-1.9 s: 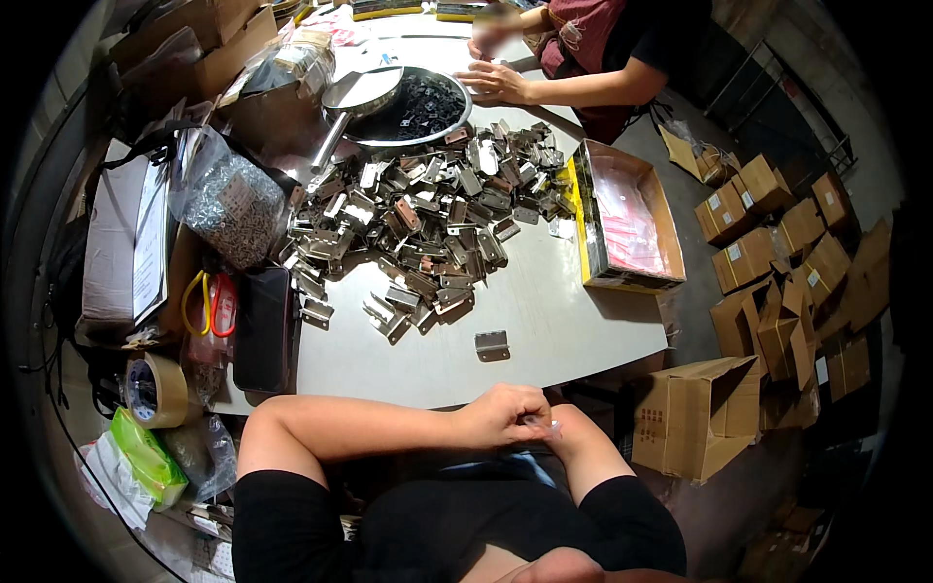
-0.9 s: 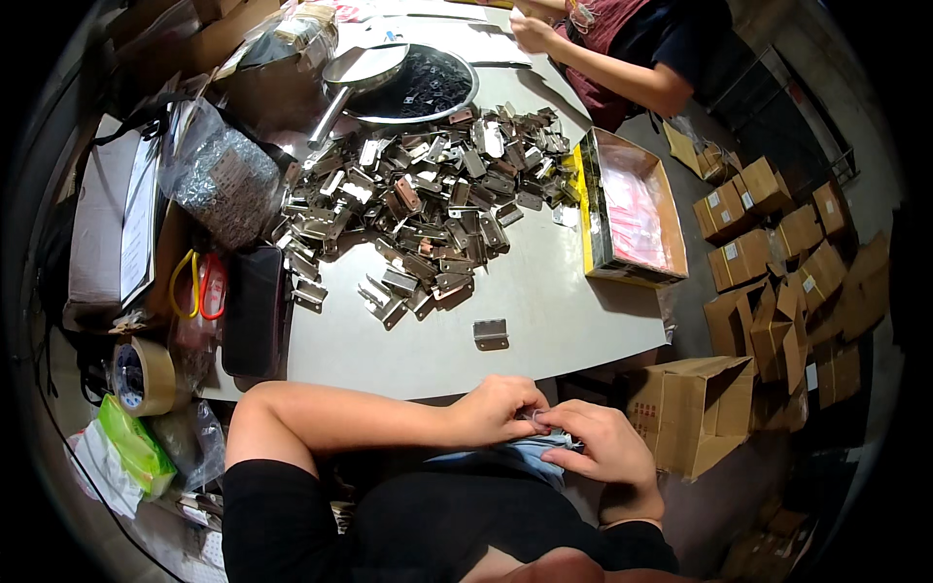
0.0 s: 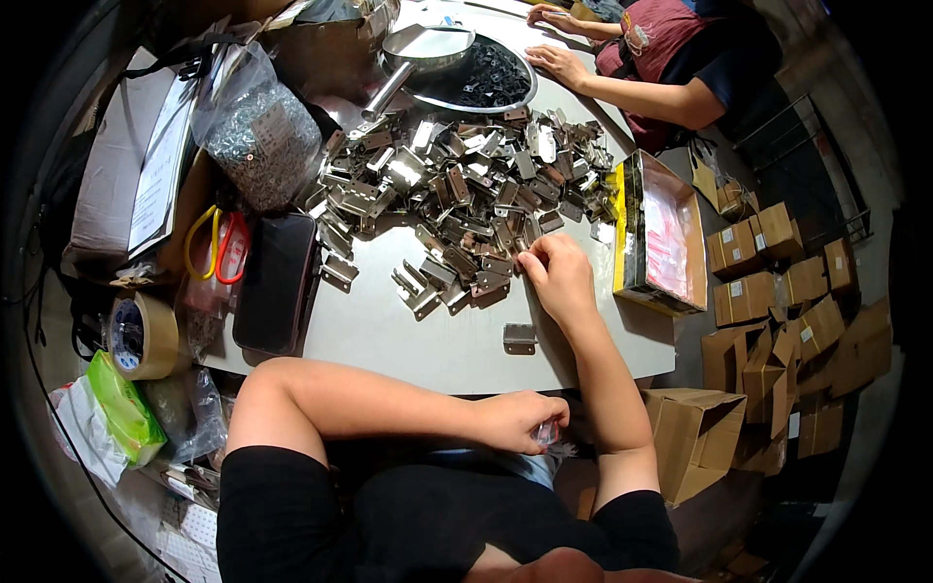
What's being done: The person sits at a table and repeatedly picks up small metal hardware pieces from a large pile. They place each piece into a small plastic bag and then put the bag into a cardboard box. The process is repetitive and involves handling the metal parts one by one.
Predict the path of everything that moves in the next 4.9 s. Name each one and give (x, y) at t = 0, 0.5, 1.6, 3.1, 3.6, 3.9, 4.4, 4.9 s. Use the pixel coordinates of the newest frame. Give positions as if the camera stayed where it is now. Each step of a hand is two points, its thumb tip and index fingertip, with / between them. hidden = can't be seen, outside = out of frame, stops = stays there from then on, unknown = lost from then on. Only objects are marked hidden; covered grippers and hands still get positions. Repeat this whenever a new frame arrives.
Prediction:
small clear plastic bag: (548, 433) (547, 435) (548, 425) (546, 425) (547, 418) (552, 407) (552, 416) (551, 429)
metal angle bracket: (519, 338) (519, 338) (526, 371) (561, 337) (557, 330) (568, 399) hidden hidden
left hand: (540, 452)/(559, 425) (539, 453)/(557, 427) (547, 451)/(555, 429) (548, 453)/(564, 429) (552, 449)/(565, 424) (565, 437)/(579, 407) (562, 450)/(578, 419) (551, 461)/(569, 433)
right hand: (529, 260)/(540, 262) (544, 330)/(549, 317) (549, 370)/(549, 358) (564, 344)/(576, 339) (567, 336)/(573, 327) (583, 410)/(581, 399) (557, 369)/(554, 352) (520, 292)/(519, 278)

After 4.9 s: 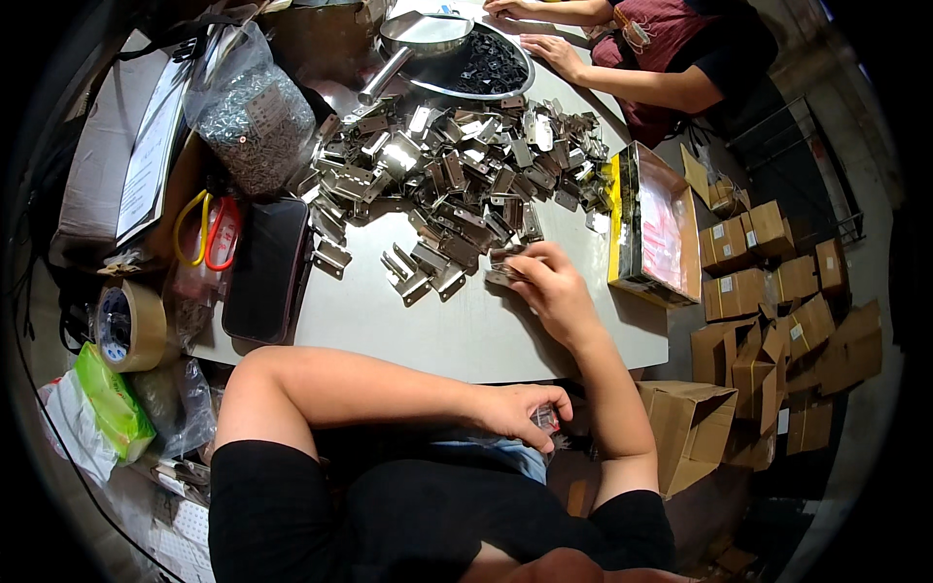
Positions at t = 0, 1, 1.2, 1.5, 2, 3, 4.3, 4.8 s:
small clear plastic bag: (545, 420) (535, 418) (535, 418) (535, 420) (547, 423) hidden (528, 426) (526, 419)
metal angle bracket: (500, 273) (556, 318) (536, 326) stops
metal angle bracket: hidden hidden hidden (569, 338) (559, 331) hidden (561, 345) (550, 365)
left hand: (545, 453)/(564, 424) (541, 453)/(558, 428) (542, 452)/(559, 426) (540, 453)/(557, 427) (540, 455)/(557, 428) (541, 447)/(562, 429) (527, 456)/(541, 429) (530, 445)/(544, 410)
right hand: (516, 280)/(515, 266) (587, 322)/(590, 320) (599, 308)/(602, 307) (584, 335)/(587, 334) (567, 347)/(574, 339) (418, 325)/(402, 320) (544, 380)/(566, 352) (551, 385)/(560, 373)

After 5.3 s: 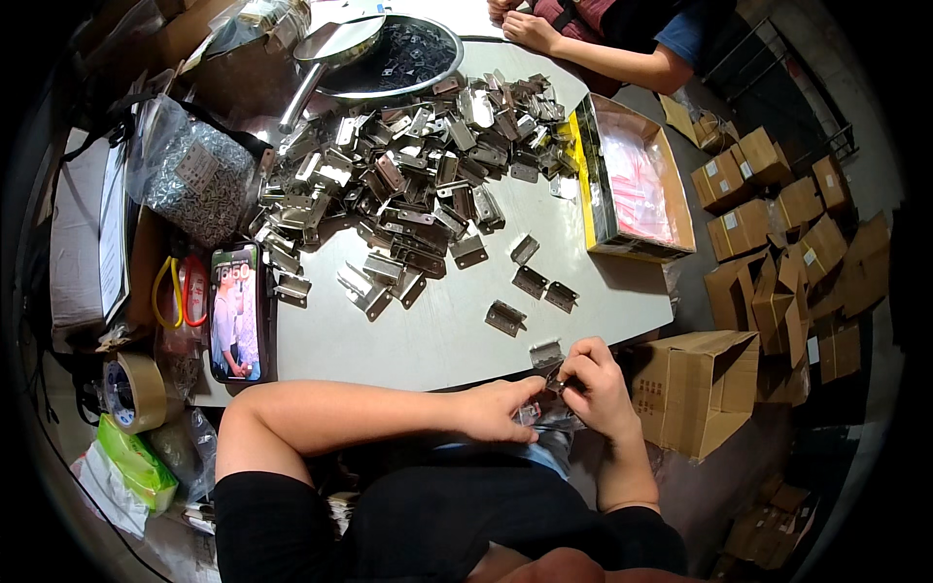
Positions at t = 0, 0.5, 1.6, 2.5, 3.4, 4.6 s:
small clear plastic bag: (528, 414) (526, 409) (516, 424) (527, 408) (533, 406) (529, 391)
left hand: (533, 442)/(547, 400) (535, 435)/(548, 385) (523, 451)/(532, 423) (541, 437)/(550, 398) (547, 437)/(555, 407) (558, 417)/(567, 355)
right hand: (564, 384)/(564, 373) (561, 375)/(584, 366) (558, 310)/(566, 294) (549, 409)/(544, 395) (559, 309)/(559, 295) (548, 413)/(546, 403)

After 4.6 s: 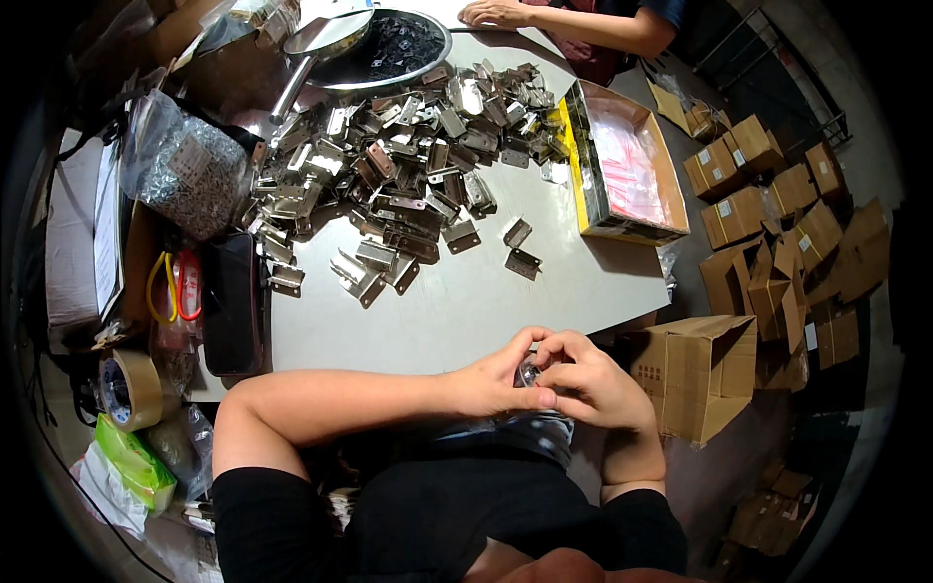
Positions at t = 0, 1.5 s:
small clear plastic bag: (526, 375) (536, 332)
left hand: (556, 400)/(563, 338) (520, 322)/(519, 321)
right hand: (546, 397)/(543, 386) (551, 337)/(562, 331)

